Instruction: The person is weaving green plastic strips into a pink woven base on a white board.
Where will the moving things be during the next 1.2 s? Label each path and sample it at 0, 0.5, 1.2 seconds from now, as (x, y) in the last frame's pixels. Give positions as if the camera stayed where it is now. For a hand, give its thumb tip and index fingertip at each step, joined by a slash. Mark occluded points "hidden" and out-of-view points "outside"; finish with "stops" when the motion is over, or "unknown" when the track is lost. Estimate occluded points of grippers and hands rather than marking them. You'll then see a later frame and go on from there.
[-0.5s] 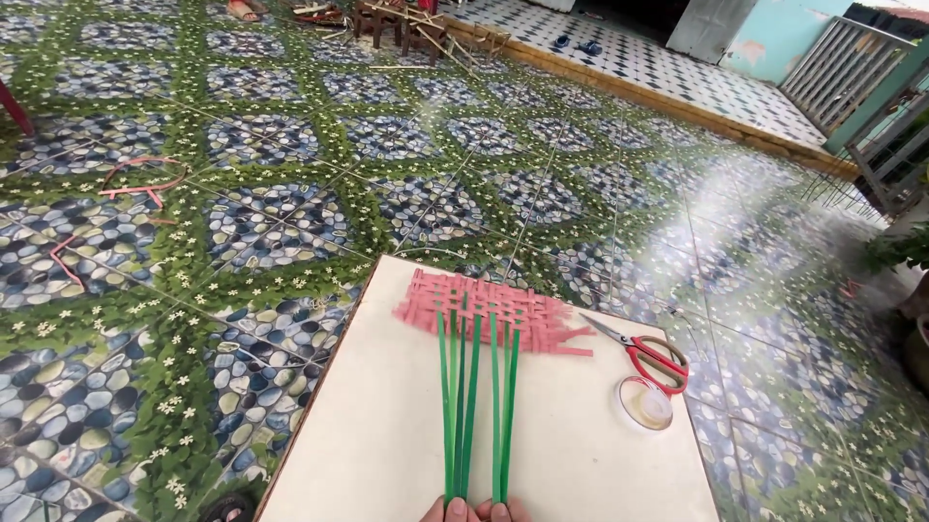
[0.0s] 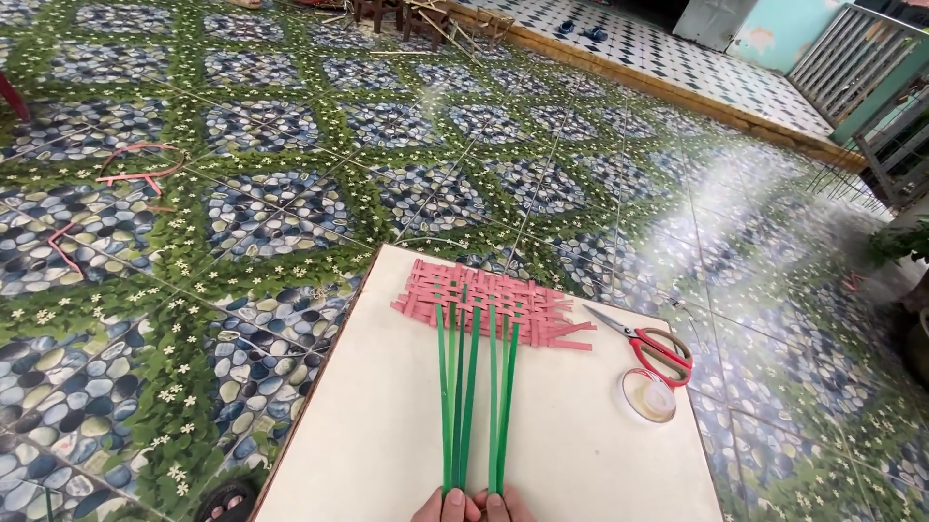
left hand: (454, 489)/(475, 518) outside (472, 461)/(490, 434)
right hand: (487, 497)/(474, 507) (610, 466)/(604, 458) (522, 510)/(533, 464)

